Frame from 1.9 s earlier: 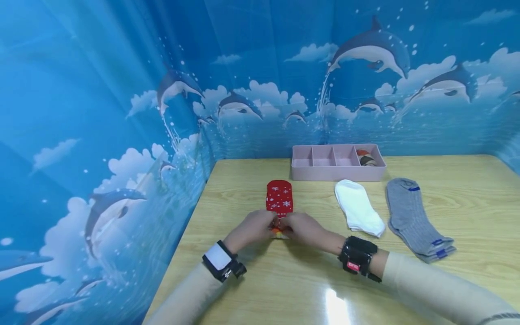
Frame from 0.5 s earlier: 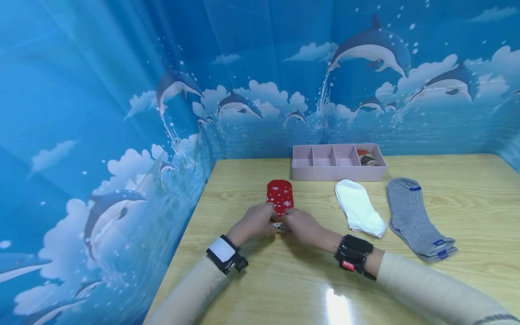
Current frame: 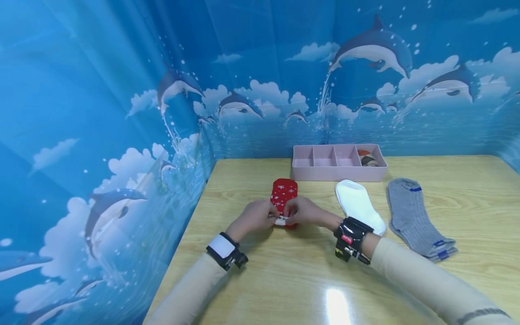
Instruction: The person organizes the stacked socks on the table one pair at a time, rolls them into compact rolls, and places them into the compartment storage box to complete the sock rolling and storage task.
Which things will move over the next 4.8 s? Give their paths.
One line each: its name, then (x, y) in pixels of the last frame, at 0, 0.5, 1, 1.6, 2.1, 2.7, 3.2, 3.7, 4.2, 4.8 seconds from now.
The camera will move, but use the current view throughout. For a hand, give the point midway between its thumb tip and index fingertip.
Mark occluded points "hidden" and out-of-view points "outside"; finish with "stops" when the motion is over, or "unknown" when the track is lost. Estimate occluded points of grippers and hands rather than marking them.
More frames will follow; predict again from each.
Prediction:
red patterned pair of socks: (284, 203) (284, 201) (283, 201) (283, 200) (283, 199) (283, 198) (283, 199) (291, 202) stops
left hand: (276, 222) (277, 221) (277, 214) (278, 216) (278, 215) (278, 213) (279, 217) (285, 218) (291, 219) (289, 213)
right hand: (286, 221) (284, 225) (292, 220) (288, 213) (286, 217) (288, 215) (289, 217) (297, 220) (300, 215) (299, 212)

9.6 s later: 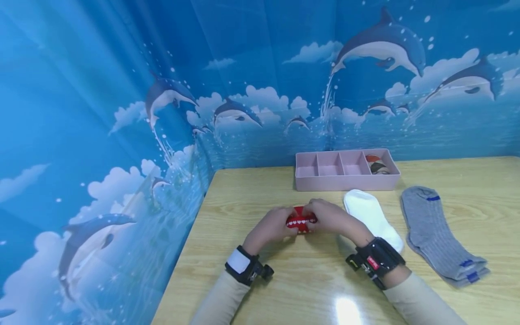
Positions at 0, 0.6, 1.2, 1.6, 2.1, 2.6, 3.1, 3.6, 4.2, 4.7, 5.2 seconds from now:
red patterned pair of socks: (301, 219) (301, 221) (304, 223) (303, 223) (304, 221) (302, 220) (302, 221) (301, 219) (302, 220) (305, 221) (325, 178)
left hand: (296, 226) (297, 225) (298, 229) (299, 227) (300, 224) (300, 223) (298, 224) (298, 223) (301, 226) (303, 225) (309, 168)
right hand: (304, 226) (306, 225) (308, 224) (306, 228) (306, 222) (303, 223) (306, 222) (306, 220) (309, 223) (311, 222) (326, 181)

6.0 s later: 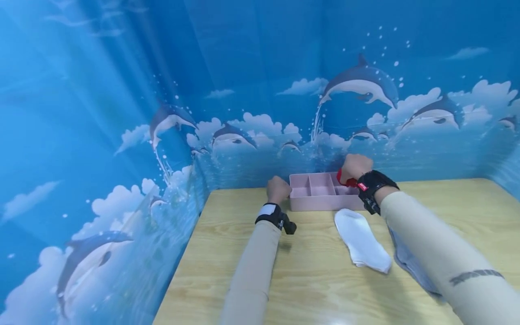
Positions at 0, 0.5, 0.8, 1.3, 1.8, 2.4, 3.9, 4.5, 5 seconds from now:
red patterned pair of socks: (346, 180) (340, 185) (340, 184) (335, 184) (339, 185) (344, 186) stops
left hand: (288, 192) (288, 191) (288, 191) (288, 191) (287, 191) (286, 190) (359, 262) (357, 260) (356, 259)
right hand: (346, 178) (338, 184) stops

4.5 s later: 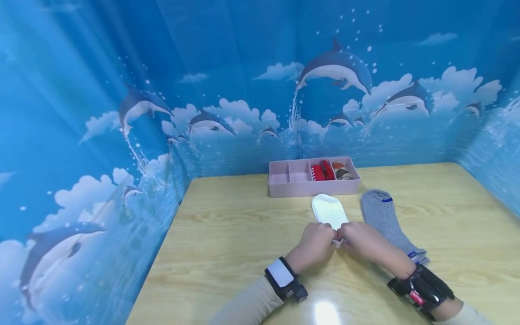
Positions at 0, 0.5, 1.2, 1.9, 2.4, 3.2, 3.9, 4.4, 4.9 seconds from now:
white pair of socks: (331, 218) (329, 219) (326, 220) (326, 219) (326, 221) (328, 221) (327, 229) stops

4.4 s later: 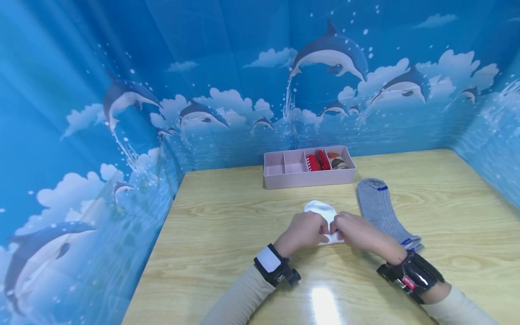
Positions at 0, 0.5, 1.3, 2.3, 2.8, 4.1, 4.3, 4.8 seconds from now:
left hand: (327, 239) (325, 240) (323, 229) stops
right hand: (336, 237) (333, 236) (334, 236) (334, 235) (332, 233) (333, 230) (335, 230) (334, 226)

